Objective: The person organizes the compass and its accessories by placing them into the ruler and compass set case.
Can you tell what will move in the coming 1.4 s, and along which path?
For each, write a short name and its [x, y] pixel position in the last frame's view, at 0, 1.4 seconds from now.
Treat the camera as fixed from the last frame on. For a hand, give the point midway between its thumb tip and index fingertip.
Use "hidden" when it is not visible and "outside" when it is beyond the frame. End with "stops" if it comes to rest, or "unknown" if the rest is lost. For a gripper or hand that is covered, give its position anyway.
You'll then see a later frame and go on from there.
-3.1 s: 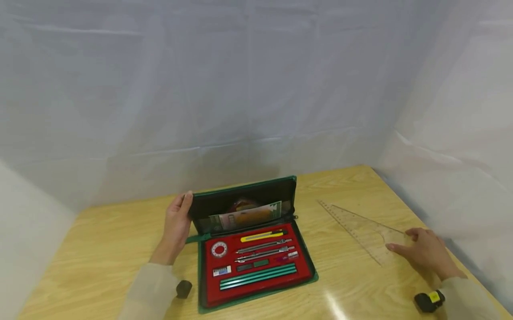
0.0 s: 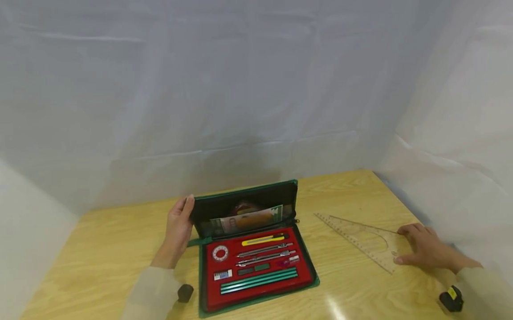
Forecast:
clear plastic triangle ruler: [370, 239] [374, 212]
right hand: [385, 243] [405, 219]

